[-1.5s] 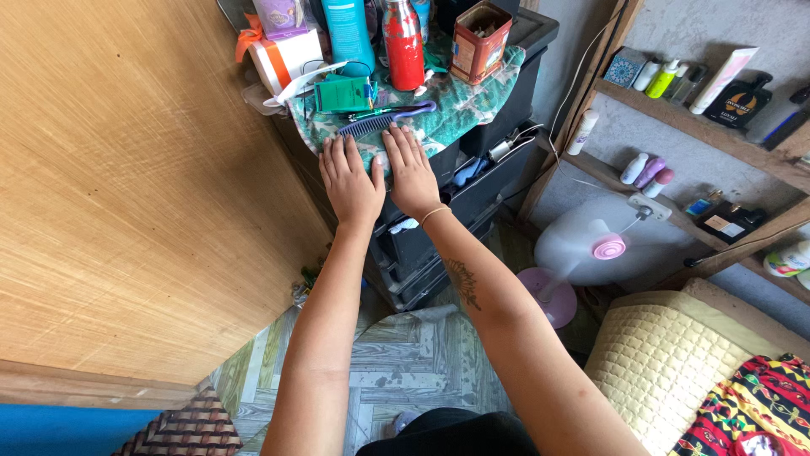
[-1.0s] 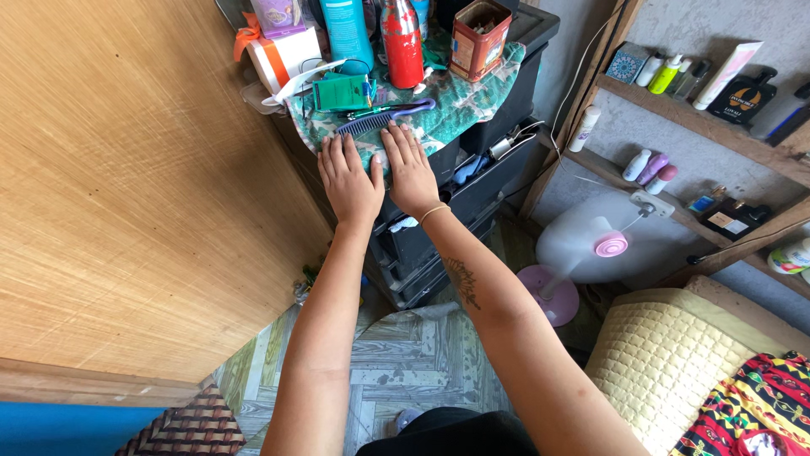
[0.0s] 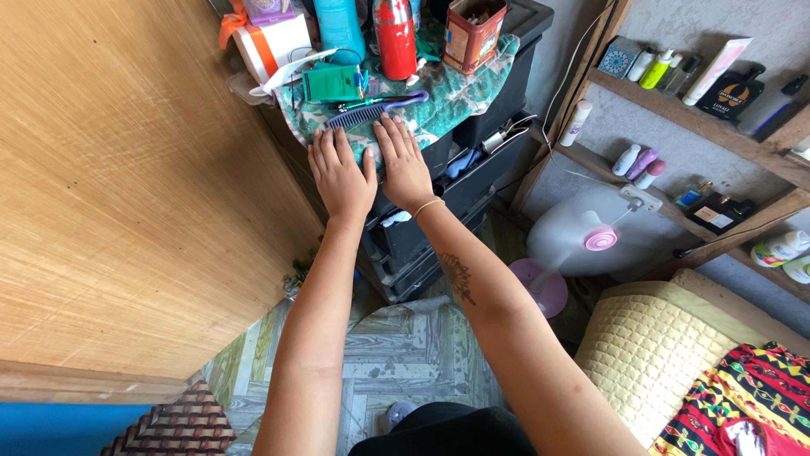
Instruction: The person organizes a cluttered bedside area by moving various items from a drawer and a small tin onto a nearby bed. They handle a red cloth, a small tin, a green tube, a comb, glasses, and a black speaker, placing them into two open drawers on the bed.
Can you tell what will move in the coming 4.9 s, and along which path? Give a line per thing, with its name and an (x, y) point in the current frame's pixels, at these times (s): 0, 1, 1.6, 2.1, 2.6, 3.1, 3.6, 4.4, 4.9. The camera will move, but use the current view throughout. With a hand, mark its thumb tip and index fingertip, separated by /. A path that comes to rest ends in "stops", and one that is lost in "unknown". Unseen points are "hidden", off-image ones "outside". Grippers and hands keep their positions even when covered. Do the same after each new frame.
right hand: (383, 161)/(377, 124) (492, 203)/(494, 205) (507, 298)/(503, 285) (510, 273)/(505, 264) (527, 204)/(525, 198) (526, 193)/(524, 187) (527, 195)/(525, 189) (527, 158)/(520, 148) (528, 147)/(522, 137)

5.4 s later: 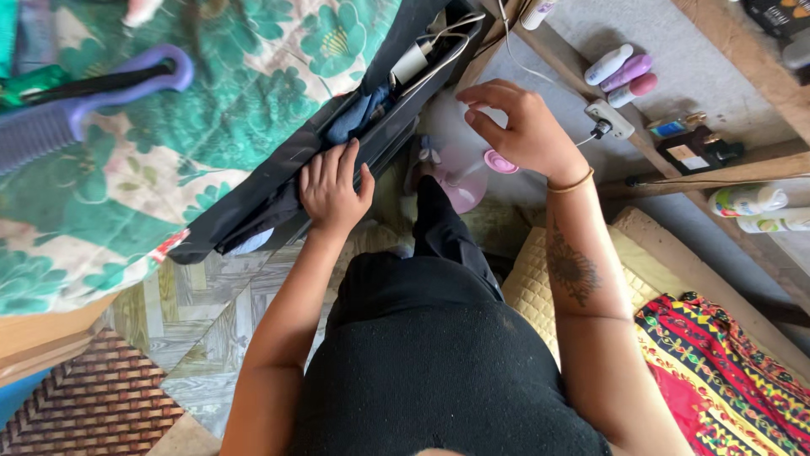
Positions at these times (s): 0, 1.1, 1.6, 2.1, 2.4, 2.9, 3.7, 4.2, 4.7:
left hand: (362, 163)/(354, 140) (366, 168)/(359, 142) (365, 169)/(360, 144) (368, 164)/(361, 141) (365, 167)/(359, 141) (372, 167)/(368, 143) (371, 169)/(366, 143) (360, 168)/(356, 145) (368, 180)/(362, 153)
right hand: (472, 117)/(463, 96) (465, 105)/(457, 85) (421, 189)/(413, 173) (458, 218)/(451, 205) (519, 204)/(508, 192) (556, 187)/(544, 169) (584, 185)/(574, 167) (497, 168)/(485, 153) (411, 216)/(400, 206)

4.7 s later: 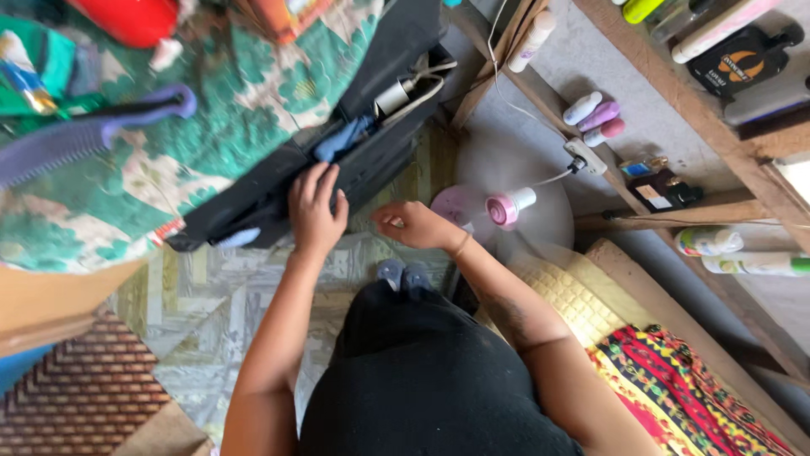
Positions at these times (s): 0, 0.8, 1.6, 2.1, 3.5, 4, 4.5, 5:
white charger with cable: (392, 98) (402, 88) (390, 134) (362, 195) (505, 394) (648, 437) outside outside
red cloth: (623, 432) (623, 432) (623, 432) (623, 432) (623, 432) (623, 432) (623, 432) outside
left hand: (339, 190)/(333, 164) (322, 207)/(310, 172) (317, 205)/(304, 172) (353, 207)/(366, 177) (500, 424)/(534, 391) (498, 442)/(524, 416) (478, 380)/(489, 350) (499, 368)/(509, 339)
right hand: (379, 227)/(370, 217) (424, 100)/(417, 65) (456, 91)/(441, 103) (432, 186)/(417, 194) (532, 394)/(521, 366) outside/(656, 436) (617, 434)/(612, 425) (598, 408)/(613, 411)

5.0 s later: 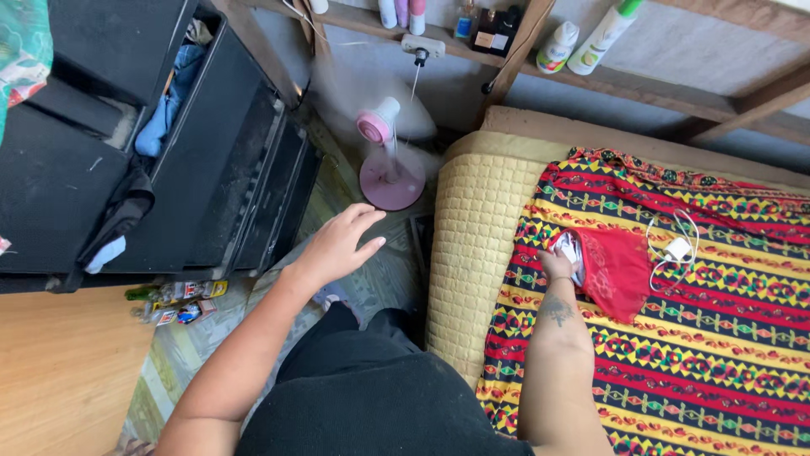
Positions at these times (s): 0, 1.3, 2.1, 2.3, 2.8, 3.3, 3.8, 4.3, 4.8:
red cloth: (604, 269) (410, 279) (529, 179) stops
open red-orange tin: outside outside outside outside outside outside outside outside (120, 23)
left hand: (381, 243)/(380, 216) (430, 247)/(437, 224) (14, 237)/outside outside outside outside outside outside outside
right hand: (538, 243)/(554, 239) (436, 265)/(439, 221) (553, 122)/(603, 83) (347, 75)/outside outside outside outside (8, 88)/outside (34, 98)/outside

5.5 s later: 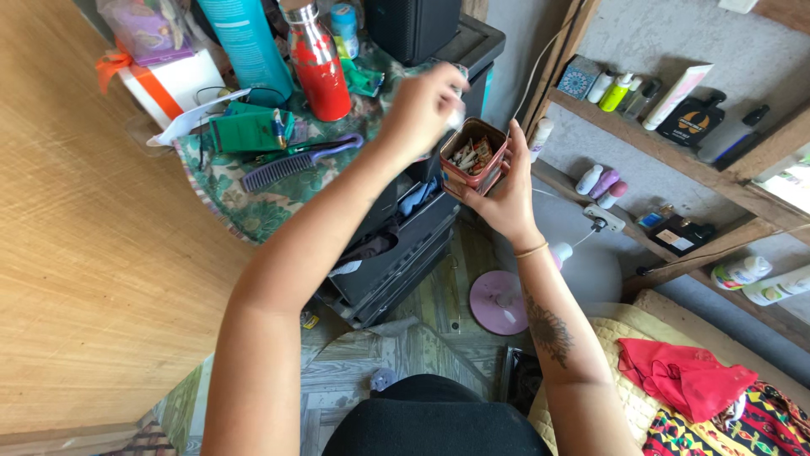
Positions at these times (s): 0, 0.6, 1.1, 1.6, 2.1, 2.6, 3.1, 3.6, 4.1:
open red-orange tin: (473, 157) (477, 166) (579, 210) (808, 420) outside outside (755, 325) (574, 194) (522, 165)
red bottle with silver top: (318, 68) (327, 63) (487, 113) (670, 340) outside outside stops
green foil packet: (362, 80) (362, 80) (362, 80) (362, 80) (362, 80) (362, 80) (362, 80) (379, 83) (396, 87)
left hand: (456, 99)/(461, 86) (350, 59)/(274, 19) (507, 134)/(483, 70) (637, 363)/(648, 316) outside outside/(716, 443) (650, 299)/(656, 286) (401, 86)/(411, 74) (387, 88)/(388, 84)
right hand: (463, 189)/(516, 122) (467, 198)/(521, 134) (564, 236)/(652, 200) (761, 417)/outside outside outside (725, 347)/outside (560, 233)/(649, 177) (515, 204)/(577, 131)

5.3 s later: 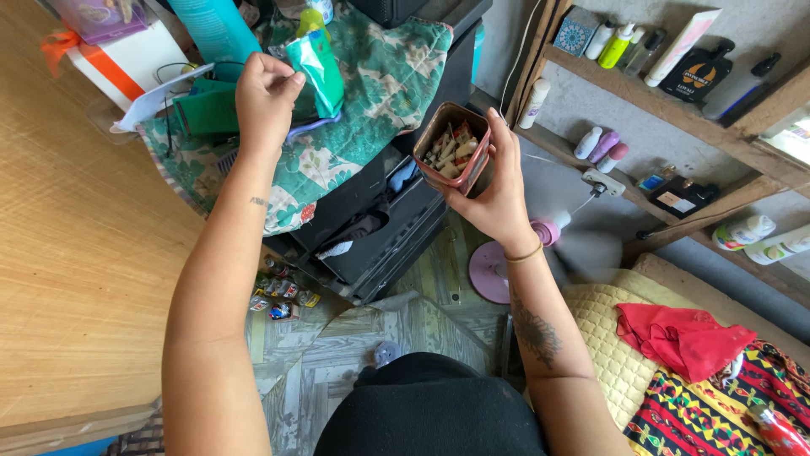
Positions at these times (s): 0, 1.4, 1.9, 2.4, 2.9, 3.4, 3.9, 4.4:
open red-orange tin: (453, 149) (487, 168) (536, 198) (657, 291) outside outside (587, 181) (356, 58)
green foil packet: (316, 73) (338, 30) (440, 83) (599, 218) (644, 401) outside hidden hidden
left hand: (305, 72)/(289, 71) (363, 43)/(342, 18) (440, 89)/(434, 80) (560, 213)/(553, 208) (627, 398)/(625, 389) (682, 407)/(686, 395) (482, 178)/(484, 166) (209, 129)/(205, 105)
right hand: (449, 189)/(493, 110) (478, 208)/(534, 139) (515, 232)/(592, 180) (616, 308)/(726, 314) (762, 440)/outside (756, 415)/outside (568, 221)/(665, 172) (358, 100)/(408, 10)

